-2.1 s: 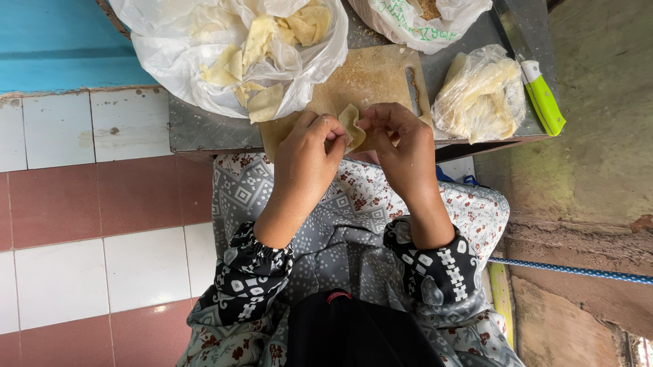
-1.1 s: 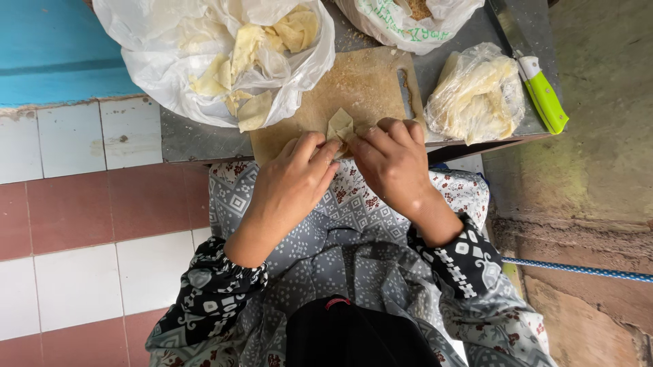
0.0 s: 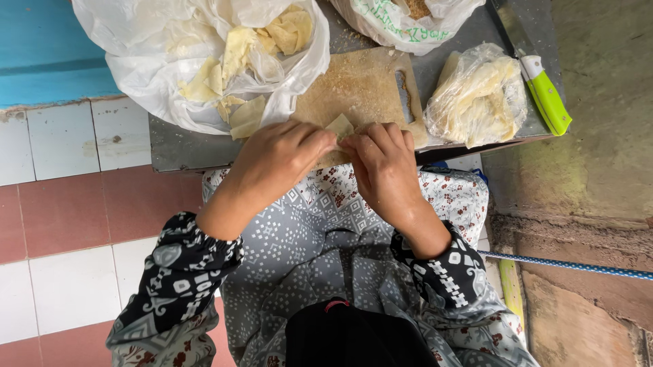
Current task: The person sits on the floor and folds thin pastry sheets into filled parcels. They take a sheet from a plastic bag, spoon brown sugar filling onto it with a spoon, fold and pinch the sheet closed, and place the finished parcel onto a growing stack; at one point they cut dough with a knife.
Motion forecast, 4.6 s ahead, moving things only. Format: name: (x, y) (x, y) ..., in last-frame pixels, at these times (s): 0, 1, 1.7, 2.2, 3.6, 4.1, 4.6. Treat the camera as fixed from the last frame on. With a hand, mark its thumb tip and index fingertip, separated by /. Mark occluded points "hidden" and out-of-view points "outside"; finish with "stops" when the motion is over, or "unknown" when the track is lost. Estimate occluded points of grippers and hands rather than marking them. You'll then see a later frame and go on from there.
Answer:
white plastic bag of pastry sheets: (209, 59) (209, 59) (209, 59) (209, 59) (221, 21) (199, 3) (207, 8)
left hand: (331, 150)/(328, 141) (333, 143)/(334, 131) (338, 155)/(332, 122) (341, 150)/(335, 103) (251, 89)/(230, 64) (212, 62)/(206, 42) (268, 62)/(262, 49)
right hand: (349, 156)/(346, 142) (348, 148)/(350, 134) (355, 149)/(350, 126) (365, 151)/(357, 111) unknown

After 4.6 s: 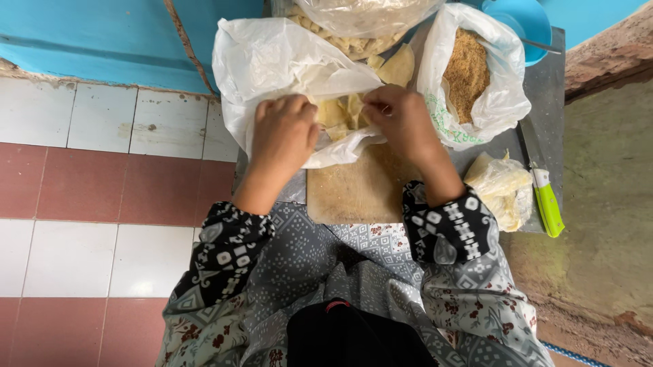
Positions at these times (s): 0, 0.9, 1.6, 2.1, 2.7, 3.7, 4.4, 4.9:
fan-shaped pale pastry sheet: (398, 66) hidden (338, 125) (342, 151) (380, 167) (405, 191) (391, 206) (395, 201)
white plastic bag of pastry sheets: (298, 92) (302, 107) stops
broad yellow pastry sheet: hidden hidden hidden (318, 146) (303, 115) stops
narrow pale pastry sheet: hidden hidden hidden hidden hidden (290, 155) (303, 137) (303, 137)
left hand: (321, 125)/(318, 114) (352, 143)/(342, 115) (343, 153)/(336, 134) (309, 148)/(309, 140) (373, 183)/(371, 169) (285, 148)/(281, 145) (382, 205)/(383, 192) (383, 194)/(380, 185)
right hand: (369, 110)/(367, 100) (389, 69)/(378, 53) (352, 127)/(343, 122) (360, 144)/(352, 143) (381, 182)/(382, 166) (430, 195)/(430, 187) (401, 217)/(402, 209) (399, 201)/(405, 191)

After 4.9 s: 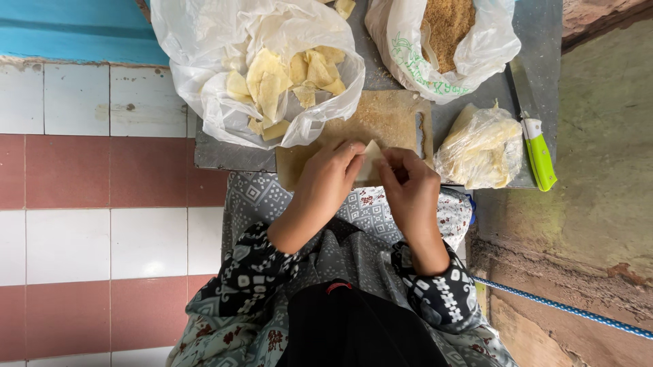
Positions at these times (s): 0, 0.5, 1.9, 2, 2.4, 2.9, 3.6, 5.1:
fan-shaped pale pastry sheet: (370, 161) (354, 158) stops
small rectangular pastry sheet: hidden hidden hidden hidden hidden hidden (316, 119) (301, 105)
left hand: (363, 157)/(360, 147) (298, 186)/(288, 183) (241, 111)/(235, 105) (243, 109)/(238, 99) (273, 106)/(268, 91) (247, 80)/(243, 70) (253, 87)/(243, 59) (339, 161)/(331, 146)
right hand: (381, 163)/(387, 153) (273, 145)/(264, 133) (340, 151)/(334, 131) (322, 143)/(311, 117) (340, 131)/(330, 116) (325, 93)/(321, 85) (330, 107)/(331, 93) (430, 52)/(444, 45)

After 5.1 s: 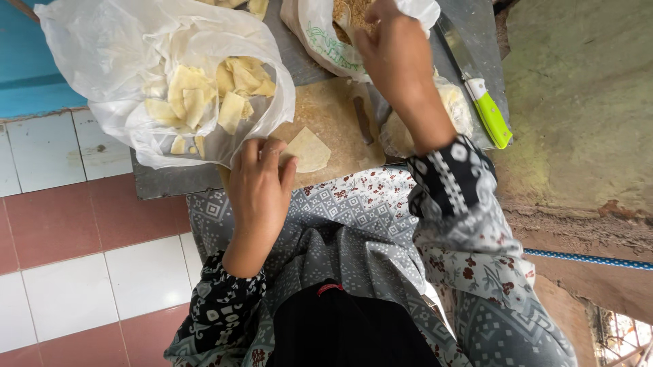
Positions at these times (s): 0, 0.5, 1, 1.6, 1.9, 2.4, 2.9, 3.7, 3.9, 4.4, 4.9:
fan-shaped pale pastry sheet: (307, 152) (328, 151) (314, 155) (317, 154) (315, 157) (310, 160) (313, 158) (319, 146) stops
white plastic spoon: (343, 34) (343, 34) (343, 34) (343, 34) hidden hidden hidden hidden (366, 11) (371, 11) (375, 14)
left hand: (293, 161)/(280, 148) (330, 155)/(325, 142) (300, 151)/(297, 139) (305, 149)/(300, 137) (300, 156)/(291, 140) (301, 159)/(290, 150) (302, 157)/(291, 157) (307, 155)/(297, 140) (306, 157)/(298, 157) (298, 158)/(291, 157) (302, 159)/(295, 148)
right hand: (359, 31)/(372, 21) (455, 154)/(451, 142) (462, 161)/(456, 138) (456, 183)/(451, 159) (417, 186)/(398, 172) (348, 166)/(318, 137) (346, 161)/(317, 133) (359, 19)/(367, 2) outside outside outside/(411, 3)

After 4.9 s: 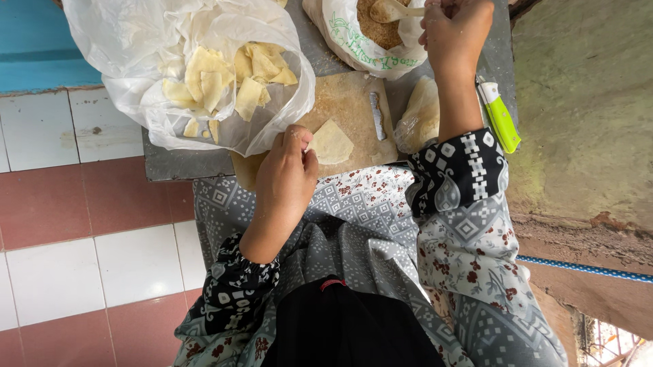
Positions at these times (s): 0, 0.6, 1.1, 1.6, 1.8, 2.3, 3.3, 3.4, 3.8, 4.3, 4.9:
white plastic spoon: (394, 10) (401, 13) (392, 14) (358, 139) (350, 146) (347, 154) (376, 34) stops
left hand: (311, 151)/(306, 139) (311, 151)/(304, 142) (310, 146)/(306, 147) (312, 151)/(306, 151) (312, 150)/(307, 149) (318, 149)/(314, 146) (324, 154)/(320, 145) (325, 153)/(323, 147) (328, 153)/(322, 146) (327, 155)/(326, 148) (328, 157)/(324, 151)
right hand: outside/(431, 2) (437, 3)/(432, 3) (442, 9)/(439, 9) (407, 140)/(404, 137) (390, 161)/(390, 157) (382, 178)/(382, 176) (352, 146)/(358, 142) (354, 145)/(358, 140) (346, 149)/(354, 129) (348, 166)/(341, 150) (342, 154)/(346, 150)

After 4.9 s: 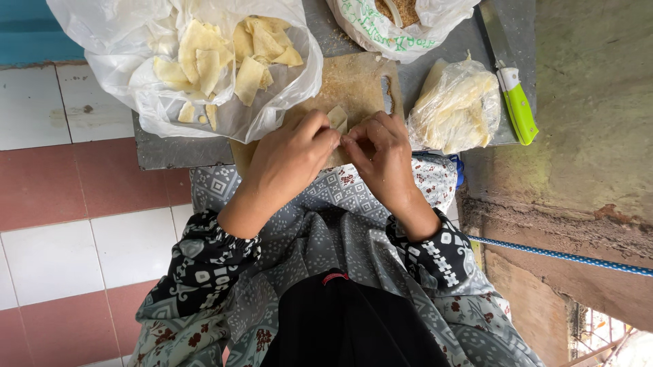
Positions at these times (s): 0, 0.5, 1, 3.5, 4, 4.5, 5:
white plastic bag of pastry sheets: (194, 59) (194, 59) (194, 59) (194, 59) (202, 45) (182, 40) (182, 40)
thin pale pastry sheet: hidden hidden hidden hidden hidden (233, 67) (254, 63)
left hand: (334, 145)/(330, 139) (333, 139)/(329, 134) (329, 131)/(322, 128) (302, 146)/(296, 115) (204, 54)/(192, 46) (222, 66)/(225, 59) (260, 89)/(243, 69)

